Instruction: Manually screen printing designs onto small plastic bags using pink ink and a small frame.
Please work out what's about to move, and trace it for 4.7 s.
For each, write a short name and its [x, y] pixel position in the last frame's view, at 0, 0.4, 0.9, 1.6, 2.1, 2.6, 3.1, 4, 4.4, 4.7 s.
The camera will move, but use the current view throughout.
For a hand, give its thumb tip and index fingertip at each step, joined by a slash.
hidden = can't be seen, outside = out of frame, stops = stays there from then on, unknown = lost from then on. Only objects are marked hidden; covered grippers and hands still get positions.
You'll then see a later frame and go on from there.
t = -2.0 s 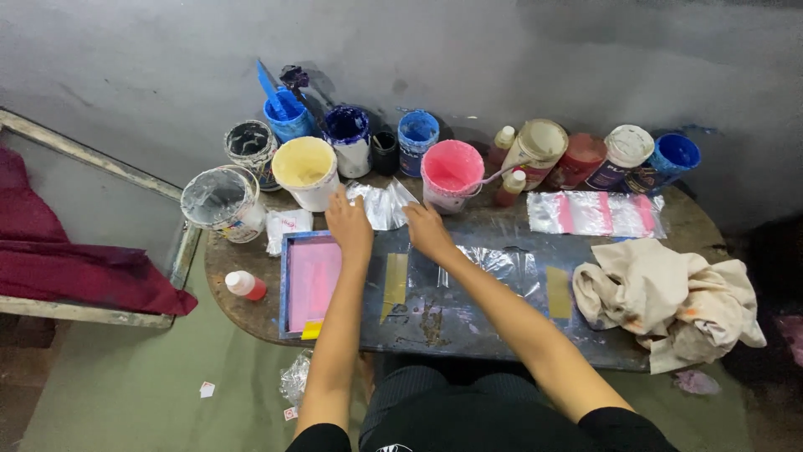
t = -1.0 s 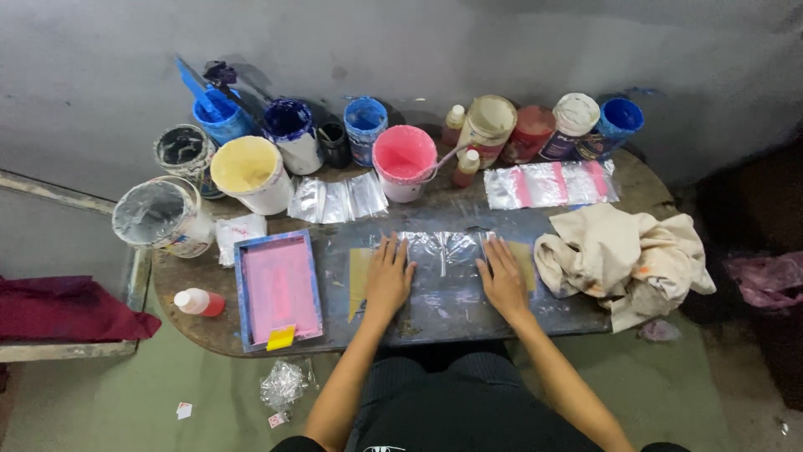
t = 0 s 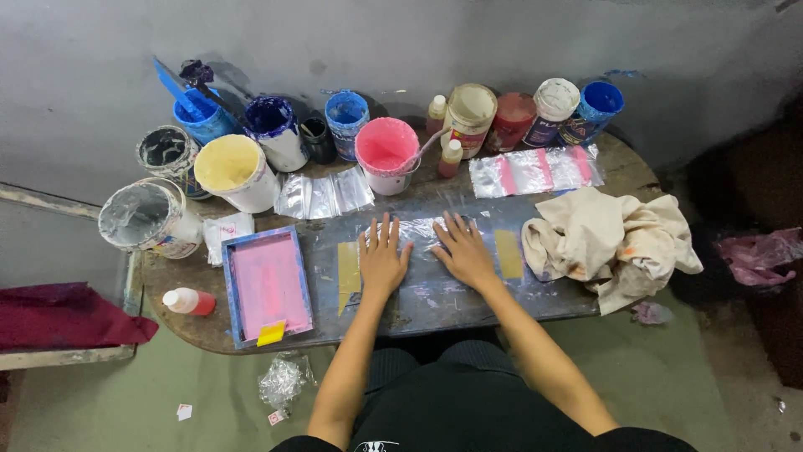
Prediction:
small blue screen printing frame with pink mesh: [267, 286] [267, 286] [267, 286] [267, 286] [267, 286] [267, 286] [267, 286] [269, 286] [271, 279] [329, 258]
left hand: [411, 245]/[396, 221] [402, 246]/[381, 219] [423, 244]/[414, 220] [389, 246]/[375, 222] [410, 268]/[401, 242] [388, 265]/[372, 242] [388, 262]/[383, 246] [243, 320]/[229, 315] [245, 312]/[231, 306] [302, 291]/[290, 281]
right hand: [431, 248]/[432, 225] [466, 245]/[482, 218] [431, 247]/[436, 223] [466, 238]/[476, 218] [457, 260]/[465, 236] [479, 257]/[495, 233] [462, 253]/[459, 241] [308, 308]/[311, 289] [312, 313]/[315, 284] [367, 289]/[370, 267]

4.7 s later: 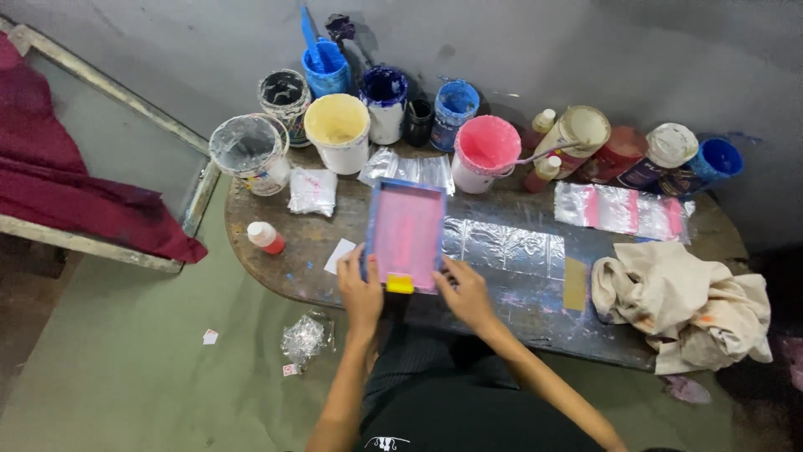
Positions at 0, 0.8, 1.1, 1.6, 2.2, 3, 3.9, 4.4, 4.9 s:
small blue screen printing frame with pink mesh: [405, 235] [544, 254] [543, 250] [544, 252] stops
long stirring stick coated in pink ink: [540, 154] [540, 154] [540, 154] [540, 154] [540, 154] [540, 158] [574, 182] [610, 218] [633, 293]
left hand: [372, 258]/[363, 245] [514, 278]/[507, 259] [516, 274]/[509, 254] [520, 274]/[511, 256] [514, 273]/[511, 254] [501, 265]/[501, 253] stops
right hand: [431, 275]/[439, 256] [569, 287]/[579, 275] [570, 282]/[578, 271] [573, 284]/[581, 272] [592, 271]/[597, 268] [533, 152]/[532, 164] [619, 188]/[595, 190] [659, 239]/[642, 238] [685, 307]/[661, 308]

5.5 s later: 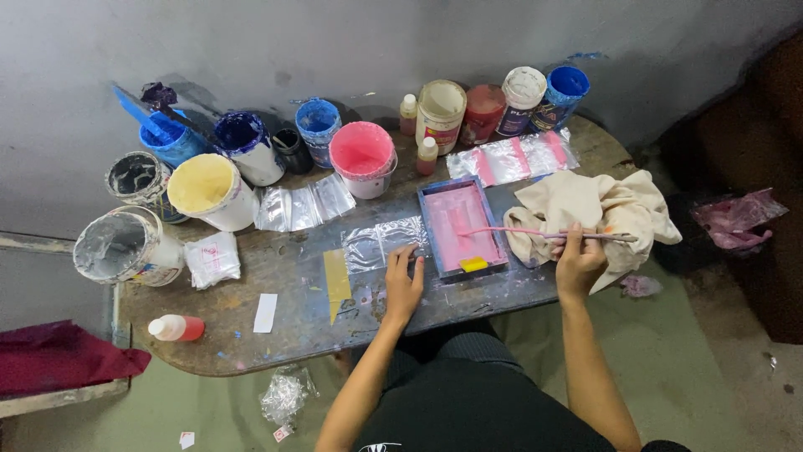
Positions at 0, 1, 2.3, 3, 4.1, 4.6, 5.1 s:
small yellow squeegee: [473, 264] [473, 264] [469, 258] [455, 212] [445, 209] [461, 257] [451, 209]
long stirring stick coated in pink ink: [546, 235] [485, 155] [388, 172] stops
left hand: [421, 258]/[417, 246] [419, 258]/[416, 247] [466, 280]/[436, 227] stops
right hand: [575, 224]/[560, 234] [523, 156]/[514, 166] [471, 263]/[465, 258] [459, 214]/[454, 211] [446, 209]/[442, 208] [465, 260]/[461, 260] [455, 210]/[451, 210]

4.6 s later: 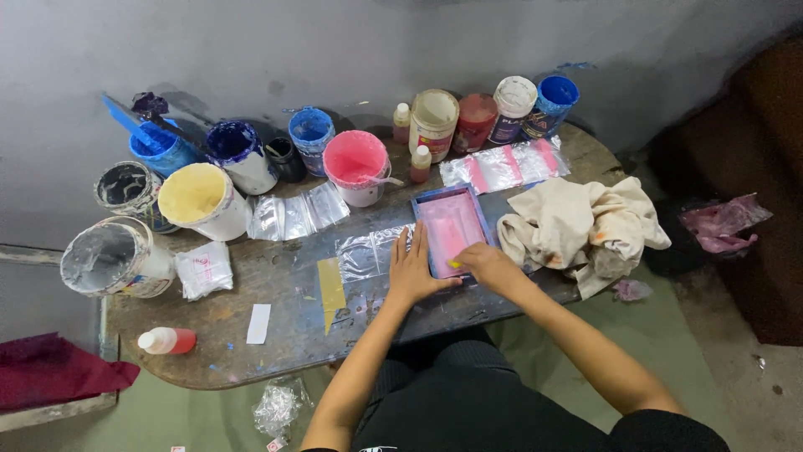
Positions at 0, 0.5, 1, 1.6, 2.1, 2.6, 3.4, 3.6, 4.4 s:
small yellow squeegee: [455, 264] [444, 216] [461, 261] [440, 206] [453, 253] [440, 219] [455, 268] [451, 238] [461, 261]
right hand: [459, 267]/[455, 266] [448, 217]/[444, 216] [467, 259]/[461, 261] [441, 206]/[439, 207] [460, 252]/[454, 255] [441, 219]/[437, 220] [459, 269]/[456, 272] [455, 239]/[451, 242] [469, 261]/[461, 263]

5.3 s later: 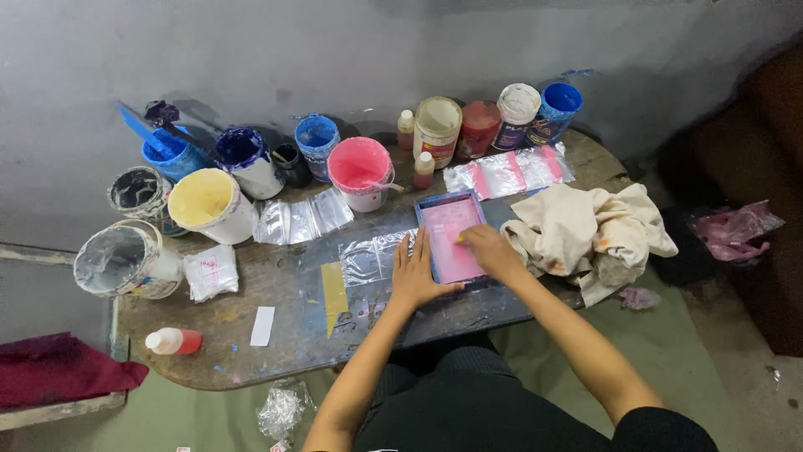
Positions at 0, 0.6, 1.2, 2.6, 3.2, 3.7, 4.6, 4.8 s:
small yellow squeegee: [460, 240] [469, 255] [443, 211] [450, 240] [457, 209] [472, 248] [449, 229] [459, 254]
left hand: [462, 291]/[428, 234] [447, 276]/[423, 216] stops
right hand: [468, 238]/[459, 242] [472, 254]/[466, 254] [443, 212]/[438, 214] [458, 241]/[448, 243] [462, 207]/[456, 210] [484, 248]/[471, 249] [456, 230]/[448, 230] [468, 256]/[457, 257]

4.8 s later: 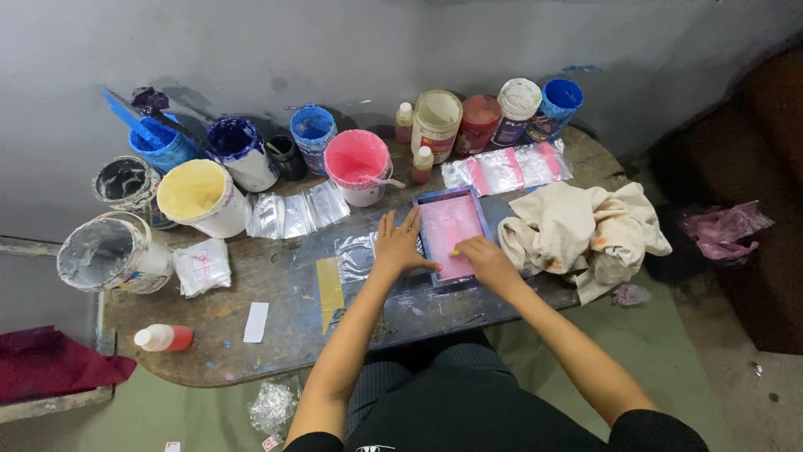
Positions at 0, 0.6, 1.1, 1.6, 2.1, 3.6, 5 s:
small yellow squeegee: [457, 251] [440, 212] [456, 266] [457, 211] [464, 245] [443, 224] [451, 230]
left hand: [442, 272]/[419, 215] [441, 272]/[419, 215] [441, 272]/[420, 215] [454, 288]/[430, 241] [457, 287]/[430, 250] stops
right hand: [466, 253]/[455, 254] [446, 210]/[440, 213] [464, 265]/[456, 267] [461, 212]/[456, 212] [470, 243]/[464, 245] [448, 221]/[443, 226] [463, 232]/[451, 230]

